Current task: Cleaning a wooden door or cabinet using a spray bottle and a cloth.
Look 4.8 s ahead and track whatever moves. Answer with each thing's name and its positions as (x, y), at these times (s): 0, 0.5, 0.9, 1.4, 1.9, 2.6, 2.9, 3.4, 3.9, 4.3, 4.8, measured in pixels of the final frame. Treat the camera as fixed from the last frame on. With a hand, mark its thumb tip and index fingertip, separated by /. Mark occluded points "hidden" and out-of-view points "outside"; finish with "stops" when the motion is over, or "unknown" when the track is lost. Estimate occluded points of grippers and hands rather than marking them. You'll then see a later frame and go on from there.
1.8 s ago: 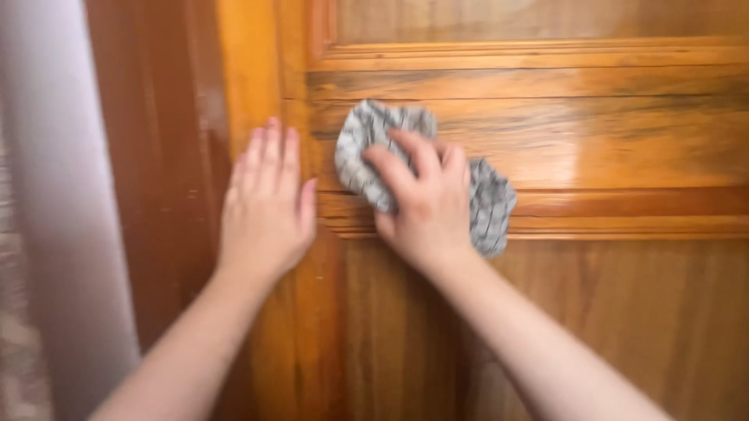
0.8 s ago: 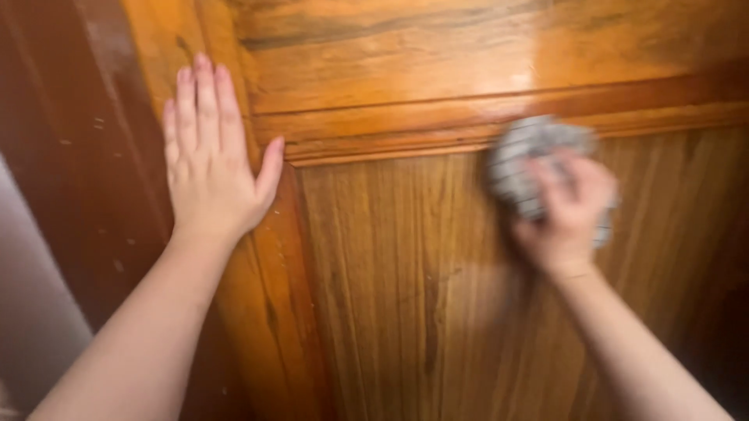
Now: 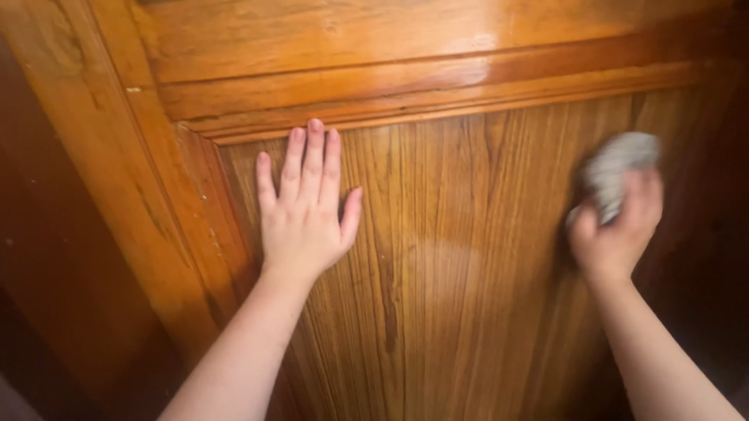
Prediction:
grey patterned cloth: (613, 178) (424, 237) (664, 191) (483, 244) (467, 185) (290, 266) (407, 213) (358, 331) (521, 200) (376, 317) (588, 217)
left hand: (355, 191)/(329, 134) (363, 188)/(341, 128) (366, 188)/(347, 127) (361, 192)/(341, 134) (255, 225)/(213, 162) (213, 264)/(173, 217) (226, 266)/(176, 224) (228, 271)/(175, 229) (231, 269)/(180, 229) (233, 274)/(183, 234) (314, 259)/(279, 208)
right hand: (585, 206)/(607, 180) (436, 263)/(412, 228) (624, 216)/(646, 180) (480, 271)/(464, 240) (458, 218)/(442, 178) (287, 288)/(239, 268) (392, 234)/(365, 219) (360, 352)/(320, 337) (504, 243)/(508, 205) (379, 337)/(340, 327) (567, 235)/(589, 209)

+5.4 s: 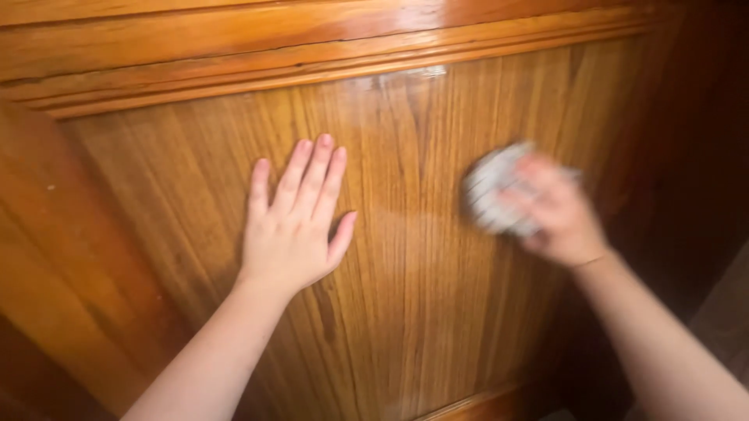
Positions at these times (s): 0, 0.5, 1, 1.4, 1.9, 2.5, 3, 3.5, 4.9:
grey patterned cloth: (515, 189) (604, 146) (631, 248) (652, 116) (588, 277) (349, 215) (144, 17) (100, 15) outside
left hand: (351, 212)/(338, 151) (355, 210)/(341, 149) (359, 210)/(345, 150) (358, 207)/(344, 144) (350, 210)/(334, 147) (125, 285)/(25, 236) (101, 290)/(3, 243) outside (88, 8)/outside
right hand: (522, 222)/(504, 192) (601, 165)/(629, 133) (627, 227)/(667, 226) (637, 125)/(677, 97) (584, 257)/(615, 258) (330, 258)/(305, 218) (144, 64)/outside (127, 73)/(1, 19) outside

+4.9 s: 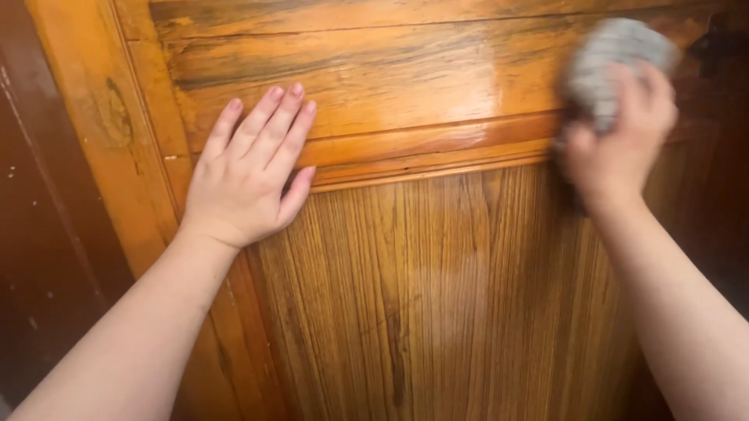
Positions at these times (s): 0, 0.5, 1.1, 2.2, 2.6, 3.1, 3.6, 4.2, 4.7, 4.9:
grey patterned cloth: (611, 94) (447, 138) outside (596, 185) (488, 245) (702, 172) (415, 178) (393, 95) (411, 80) (410, 94)
left hand: (309, 168)/(307, 103) (329, 166)/(319, 95) (341, 155)/(333, 87) (385, 206)/(345, 126) (341, 217)/(313, 153) (340, 222)/(313, 161) (355, 225)/(329, 174) (352, 171)/(375, 104) (403, 104)/(412, 29) (407, 115)/(400, 47)
right hand: (582, 126)/(596, 81) (437, 159)/(421, 113) (732, 157)/outside (575, 170)/(597, 131) (458, 258)/(442, 208) (672, 143)/(702, 119) (353, 191)/(357, 141) (426, 138)/(373, 107) (423, 114)/(420, 46) (418, 112)/(414, 51)

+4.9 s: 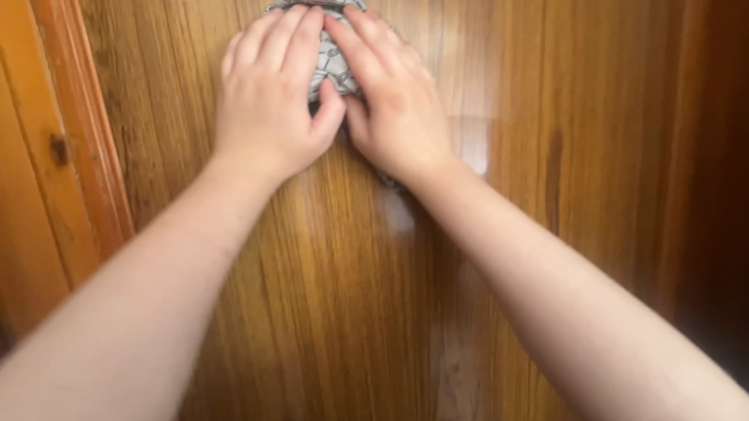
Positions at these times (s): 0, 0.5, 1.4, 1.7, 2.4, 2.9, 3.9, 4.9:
grey patterned cloth: (332, 63) (363, 280) (392, 294) (418, 147) outside outside outside outside
left hand: (330, 87)/(319, 9) (360, 318)/(348, 264) (387, 332)/(373, 282) (409, 179)/(397, 117) (500, 16)/outside outside (216, 39)/outside outside
right hand: (343, 84)/(332, 15) (376, 314)/(366, 271) (416, 325)/(392, 287) (446, 178)/(418, 119) (546, 12)/outside outside (263, 18)/outside outside

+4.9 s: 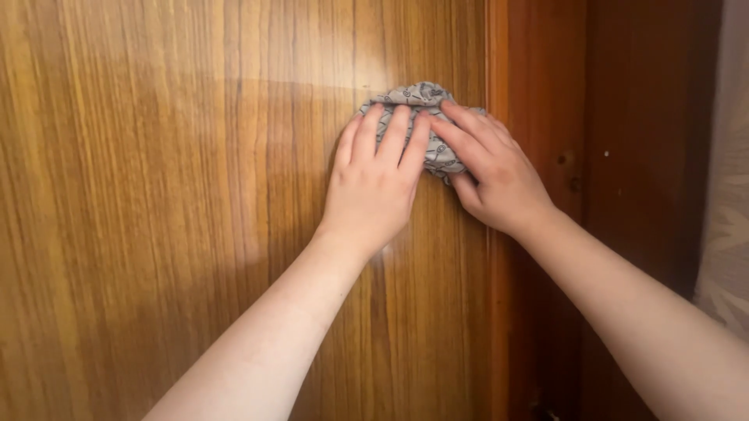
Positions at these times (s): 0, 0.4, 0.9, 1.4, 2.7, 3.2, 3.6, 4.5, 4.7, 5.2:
grey patterned cloth: (424, 129) (270, 138) outside (82, 162) (100, 274) outside (242, 321) (340, 271) (193, 301) (93, 371)
left hand: (411, 163)/(421, 115) (247, 181)/(244, 122) outside (78, 244)/(25, 156) (49, 350)/(44, 280) outside (268, 400)/(213, 322) (299, 342)/(289, 272) (76, 363)/(26, 273) outside
right hand: (454, 168)/(434, 119) (294, 188)/(262, 127) outside (141, 216)/(34, 158) (87, 347)/(80, 250) outside (274, 365)/(259, 308) (326, 303)/(376, 245) (144, 349)/(255, 255) outside/(93, 338)

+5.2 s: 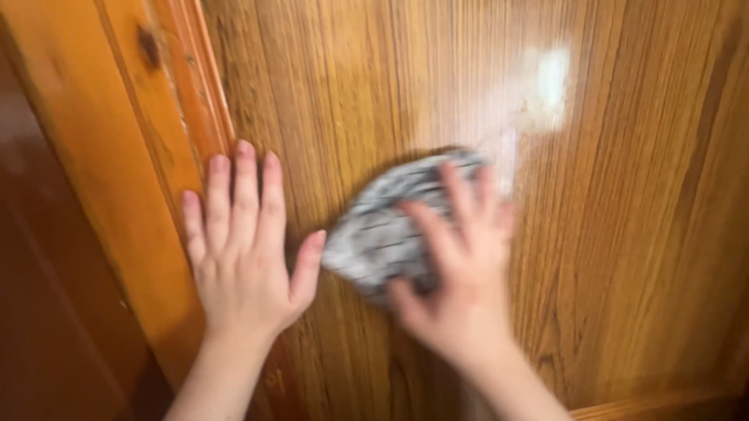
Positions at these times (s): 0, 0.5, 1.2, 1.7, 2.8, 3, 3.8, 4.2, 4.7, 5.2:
grey patterned cloth: (410, 225) (718, 197) (687, 187) (451, 272) (581, 272) (435, 305) (382, 370) (528, 274) (529, 324) (399, 367)
left hand: (317, 229)/(266, 159) (273, 218)/(204, 152) (294, 257)/(250, 188) (317, 255)/(279, 193) (304, 326)/(272, 274) (298, 325)/(266, 273) (290, 338)/(257, 284) stops
right hand: (407, 275)/(415, 202) (699, 224)/(748, 163) (646, 210)/(737, 160) (426, 321)/(446, 256) (537, 274)/(609, 239) (408, 341)/(442, 286) (389, 419)/(382, 364) (509, 298)/(547, 251) (498, 364)/(512, 320) outside/(384, 376)

